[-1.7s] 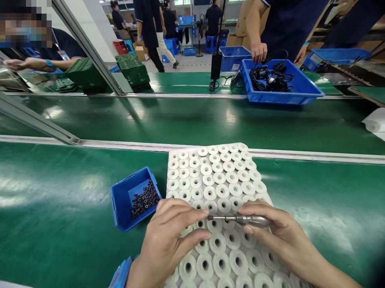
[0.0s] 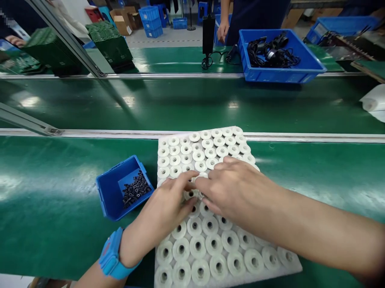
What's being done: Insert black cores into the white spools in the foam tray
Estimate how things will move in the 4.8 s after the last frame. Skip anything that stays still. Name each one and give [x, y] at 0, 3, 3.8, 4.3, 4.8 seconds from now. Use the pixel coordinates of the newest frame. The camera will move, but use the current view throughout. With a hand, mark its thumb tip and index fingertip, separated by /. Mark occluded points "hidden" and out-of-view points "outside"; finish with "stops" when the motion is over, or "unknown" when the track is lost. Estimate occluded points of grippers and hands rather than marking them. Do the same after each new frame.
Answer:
small blue bin of black cores: [124, 187] [172, 185] [193, 194] [188, 192] [138, 174]
metal insertion tool: hidden [263, 226] [223, 243] [208, 227] [204, 202]
left hand: [189, 196]/[200, 176] [151, 185]/[138, 161] [172, 197]/[154, 169] [165, 193]/[149, 167] [134, 182]/[122, 168]
right hand: [210, 198]/[207, 194] [250, 222]/[254, 214] [216, 230]/[212, 228] [210, 229]/[208, 229] unknown

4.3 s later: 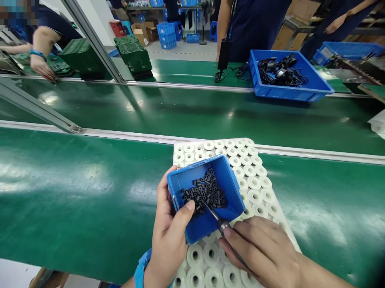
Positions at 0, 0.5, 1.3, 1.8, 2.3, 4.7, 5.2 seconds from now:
small blue bin of black cores: [206, 197] [160, 175] [148, 172] [154, 177] [174, 183] [175, 175] [158, 178]
metal insertion tool: [227, 232] [223, 208] [218, 177] [218, 181] hidden hidden hidden
left hand: [189, 196]/[171, 170] [162, 183]/[149, 169] [158, 193]/[148, 184] [142, 174]/[126, 162] [158, 185]/[144, 168] [161, 183]/[146, 164] [150, 176]/[139, 165]

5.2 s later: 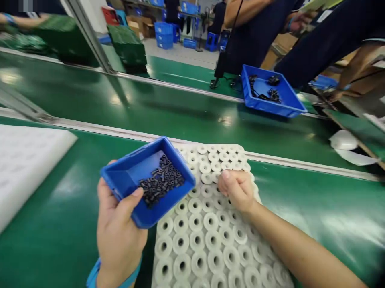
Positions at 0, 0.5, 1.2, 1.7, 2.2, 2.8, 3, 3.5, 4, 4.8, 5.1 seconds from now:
small blue bin of black cores: [149, 181] [164, 179] [181, 178] [188, 179] [188, 179] [188, 179] [188, 179] [188, 179] [188, 179] [183, 184] [176, 187]
metal insertion tool: hidden hidden [287, 206] [305, 224] [312, 226] [322, 229] [312, 226] [345, 242] [339, 257] [222, 207] [213, 216]
right hand: [224, 169]/[227, 191] [214, 171]/[221, 188] [268, 192]/[275, 204] [280, 212]/[288, 218] unknown

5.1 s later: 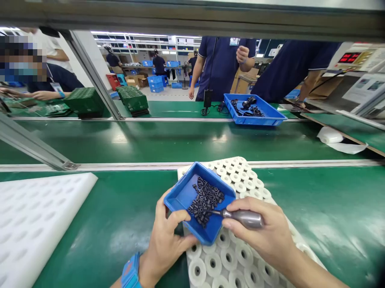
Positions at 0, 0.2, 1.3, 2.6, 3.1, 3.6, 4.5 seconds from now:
small blue bin of black cores: [200, 202] [203, 208] [210, 221] [199, 212] [176, 215] [151, 219] [151, 219]
metal insertion tool: [238, 217] [237, 230] [245, 257] [282, 273] outside outside [343, 270]
foam tray of white spools: [238, 224] [238, 224] [238, 224] [238, 224] [238, 224] [238, 224] [248, 238]
left hand: [198, 226]/[188, 219] [202, 233]/[193, 228] [209, 248]/[198, 244] [194, 239]/[182, 235] unknown
right hand: [222, 218]/[228, 212] [222, 232]/[227, 224] [237, 262]/[237, 252] [274, 282]/[284, 278] outside/[384, 272] outside [364, 274]/[334, 256]

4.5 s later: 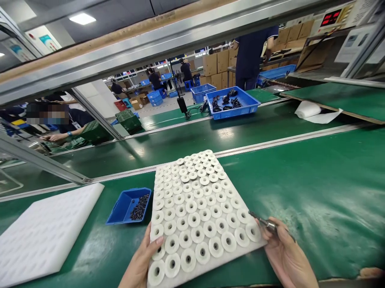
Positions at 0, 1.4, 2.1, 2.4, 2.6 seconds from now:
metal insertion tool: [270, 227] [326, 261] [238, 261] [209, 259] [184, 255]
foam tray of white spools: [197, 212] [230, 195] [221, 195] stops
left hand: [164, 232]/[153, 220] [225, 276]/[241, 258] [181, 274]/[170, 264] [179, 278]/[167, 263] [177, 278]/[164, 259]
right hand: [278, 226]/[270, 219] [353, 254]/[318, 247] [233, 258]/[236, 257] [195, 254]/[201, 258] [169, 265]/[176, 263]

